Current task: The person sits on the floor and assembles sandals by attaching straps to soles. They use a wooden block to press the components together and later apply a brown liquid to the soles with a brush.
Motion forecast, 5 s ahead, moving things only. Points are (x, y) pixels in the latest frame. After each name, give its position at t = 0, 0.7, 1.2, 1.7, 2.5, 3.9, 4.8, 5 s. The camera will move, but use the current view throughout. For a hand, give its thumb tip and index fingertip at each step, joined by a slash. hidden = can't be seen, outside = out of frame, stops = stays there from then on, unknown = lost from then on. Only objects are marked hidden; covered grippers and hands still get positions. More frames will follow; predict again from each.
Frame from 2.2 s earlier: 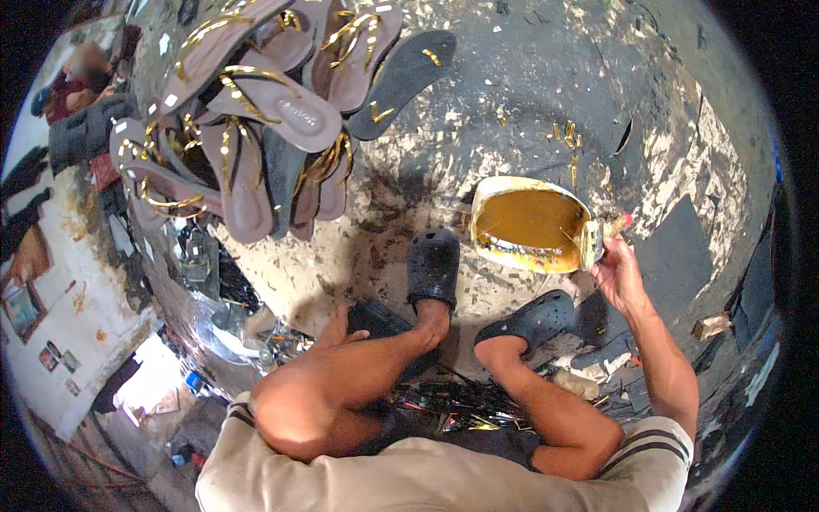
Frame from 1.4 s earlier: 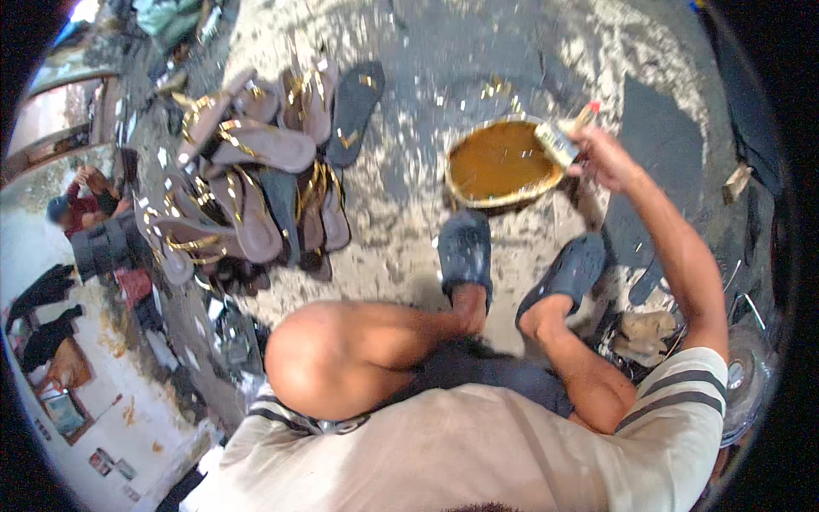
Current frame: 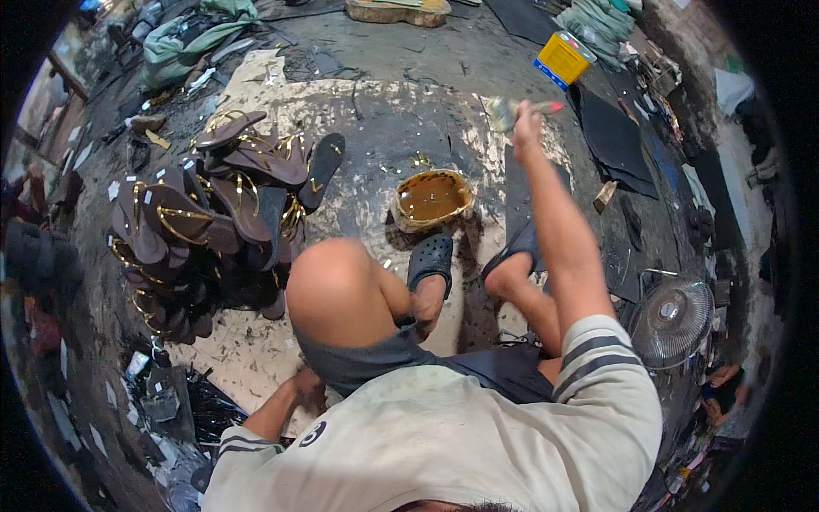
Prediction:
wooden brush with red tip: (522, 111) (557, 105) (467, 184) (508, 191) (446, 189) (518, 131) (466, 217) (462, 128)
brown sandal with gold straps: (230, 129) (230, 129) (230, 129) (230, 127) (312, 223) (426, 202) (416, 157) (433, 202)
left hand: (336, 373)/(342, 370) (314, 336)/(316, 330) (427, 173)/(410, 186) (228, 122)/(219, 116) (332, 264)/(308, 227) (395, 199)/(407, 182) (383, 143)/(429, 142) (395, 161)/(434, 155)
right hand: (547, 110)/(544, 113) (567, 97)/(552, 96) (489, 177)/(480, 182) (512, 184)/(503, 187) (444, 203)/(450, 193) (494, 137)/(488, 134) (447, 231)/(455, 205) (448, 173)/(456, 158)

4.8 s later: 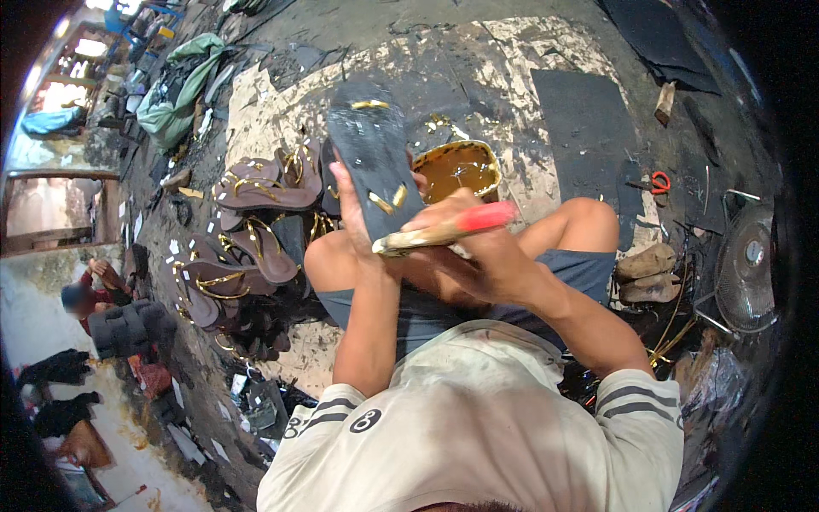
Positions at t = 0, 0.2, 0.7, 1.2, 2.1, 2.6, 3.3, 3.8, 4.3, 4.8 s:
wooden brush with red tip: (442, 230) (400, 118) (408, 145) (586, 129) (580, 137) (456, 153) (481, 103) (468, 86) (435, 136) (405, 165)
brown sandal with gold straps: (374, 166) (416, 207) (402, 193) (374, 135) (293, 88) stops
brown sandal with gold straps: (266, 195) (266, 195) (266, 195) (266, 195) (266, 195) (237, 220) (352, 222) (380, 224) (379, 209) (380, 171)
left hand: (332, 168)/(383, 140) (356, 178)/(400, 149) (361, 176)/(402, 150) (367, 144)/(380, 141) (292, 114)/(268, 115) (222, 241)/(221, 232) (303, 237)/(341, 216) (339, 244)/(362, 207) (321, 215)/(360, 185) (349, 171)/(380, 146)
right hand: (425, 253)/(420, 224) (405, 181)/(407, 159) (413, 204)/(412, 182) (563, 134)/(564, 122) (560, 141)/(568, 137) (458, 169)/(466, 159) (463, 113)/(466, 109) (429, 122)/(431, 110) (408, 185)/(405, 162) (396, 199)/(392, 182)

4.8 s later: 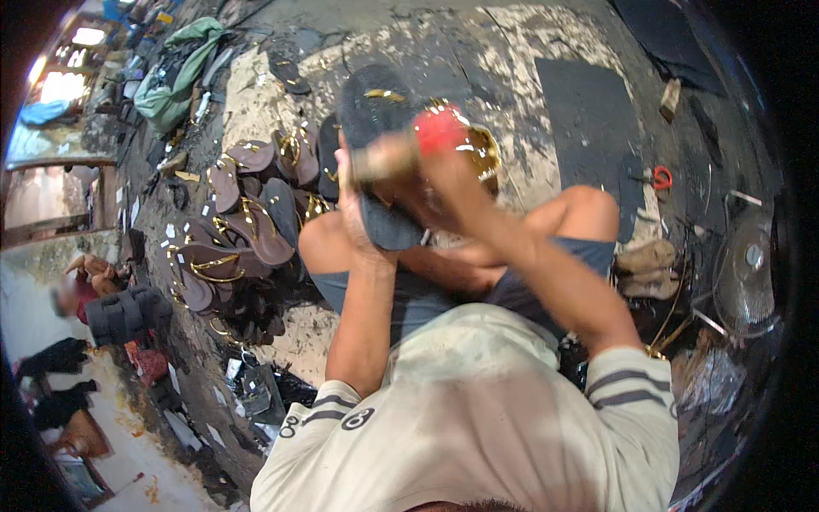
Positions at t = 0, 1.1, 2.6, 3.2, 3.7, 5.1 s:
wooden brush with red tip: (407, 147) (584, 129) (367, 82) (345, 102) (362, 122) (454, 143)
metal electric fan: (745, 269) (745, 269) (760, 290) (767, 256) (755, 251) (755, 251)
brown sandal with gold straps: (381, 154) (372, 96) (319, 62) stops
brown sandal with gold straps: (220, 262) (220, 262) hidden hidden hidden (290, 240)
left hand: (348, 152)/(382, 127) (364, 107)/(369, 105) (355, 62)/(361, 68) (328, 79)/(341, 87) (358, 102)/(371, 98) (301, 272)/(279, 253)
right hand: (397, 182)/(393, 164) (558, 132)/(560, 133) (734, 323)/(744, 358) (753, 258)/(758, 295) (733, 220)/(744, 236) (464, 154)/(464, 142)

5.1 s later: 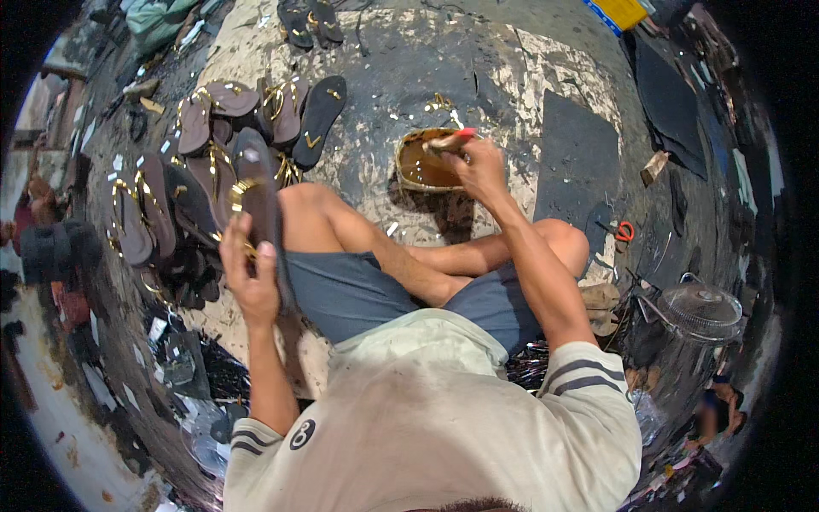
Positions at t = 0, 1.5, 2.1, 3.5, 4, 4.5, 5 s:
wooden brush with red tip: (448, 142) (447, 209) (426, 202) (579, 166) (445, 146) (567, 137) (493, 78)
brown sandal with gold straps: (257, 205) (358, 144) (380, 116) (353, 12) stops
brown sandal with gold straps: (195, 122) (195, 122) (195, 122) (174, 130) (256, 199) (332, 174) (430, 214)
left hand: (261, 244)/(240, 217) (307, 153)/(375, 130) (339, 121)/(399, 108) (207, 117)/(181, 115) (247, 234)/(242, 200) (270, 187)/(316, 177) (359, 208)/(381, 171)
right hand: (455, 156)/(457, 144) (411, 221)/(421, 186) (397, 220)/(404, 194) (566, 167)/(567, 161) (443, 161)/(452, 147) (548, 134)/(541, 130) (471, 93)/(473, 91)

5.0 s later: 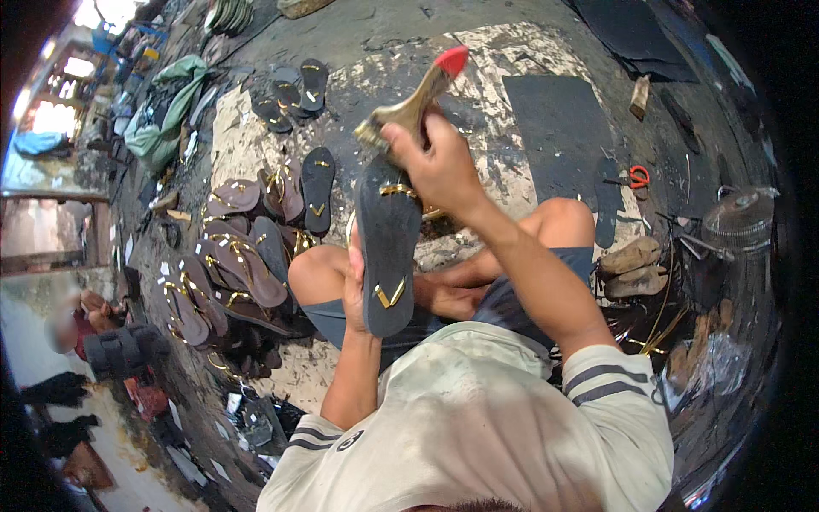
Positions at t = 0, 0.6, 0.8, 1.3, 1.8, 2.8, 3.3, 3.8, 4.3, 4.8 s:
wooden brush with red tip: (409, 105) (399, 183) (401, 282) (385, 247) (542, 153) (474, 134) (457, 144) (401, 136) (432, 132) (389, 237)
brown sandal with gold straps: (388, 243) (336, 212) (326, 198) (349, 179) (353, 126) (344, 72) stops
black-soled sandal with gold straps: (317, 189) (317, 189) (317, 189) (317, 189) (317, 189) (320, 180) (293, 287) (360, 243) (364, 246) (337, 221)
left hand: (347, 256)/(361, 219) (296, 230)/(327, 195) (286, 213)/(324, 177) (318, 188)/(358, 170) (359, 149)/(363, 148) (315, 201)/(302, 194) (320, 331)/(288, 300) (323, 248)/(355, 223) (330, 265)/(342, 231) (301, 246)/(328, 211)
right hand: (393, 129)/(402, 124) (377, 221)/(376, 191) (383, 306)/(376, 282) (381, 272)/(367, 250) (517, 164)/(522, 149) (459, 145)/(460, 131) (450, 161)/(449, 143) (375, 159)/(382, 160) (405, 149)/(402, 137) (370, 268)/(369, 247)

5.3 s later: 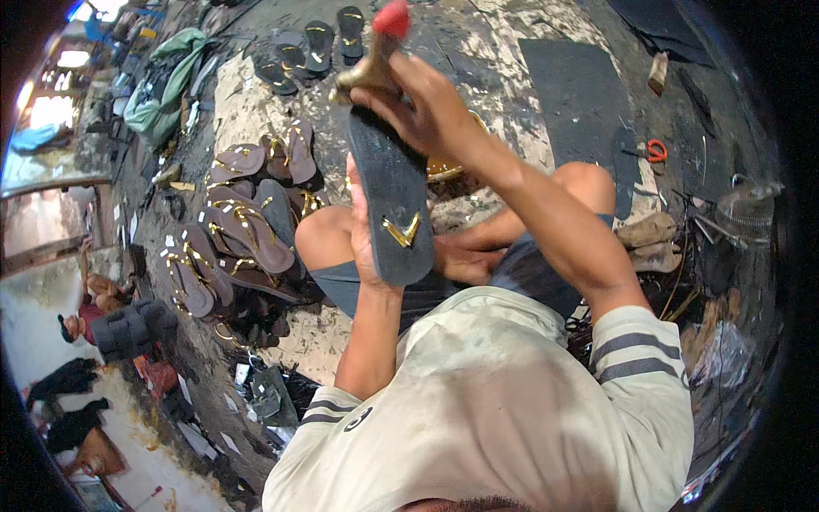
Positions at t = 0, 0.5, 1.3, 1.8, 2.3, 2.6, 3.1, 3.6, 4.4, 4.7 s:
wooden brush with red tip: (374, 61) (394, 175) (600, 126) (580, 130) (496, 96) (506, 104) (492, 106) (467, 103) (449, 100) (443, 88)
black-soled sandal with gold straps: (390, 192) (361, 141) (379, 27) (373, 17) stops
black-soled sandal with gold straps: (275, 207) (275, 207) (275, 207) (275, 207) (275, 207) (284, 208) (249, 237) (323, 267) (445, 267) (428, 260)
left hand: (349, 199)/(358, 160) (324, 162)/(345, 130) (383, 51)/(373, 51) (374, 67)/(356, 51) (300, 236)/(283, 229) (305, 232)/(285, 222) (245, 273)/(240, 258) (338, 304)/(318, 289) (415, 308)/(442, 282) (403, 311)/(409, 273)
right hand: (363, 97)/(371, 72) (376, 200)/(369, 176) (571, 129)/(572, 126) (554, 135)/(558, 131) (478, 113)/(474, 105) (486, 117)/(481, 111) (469, 124)/(470, 119) (452, 121)/(453, 118) (486, 84)/(464, 136) (477, 70)/(439, 98)

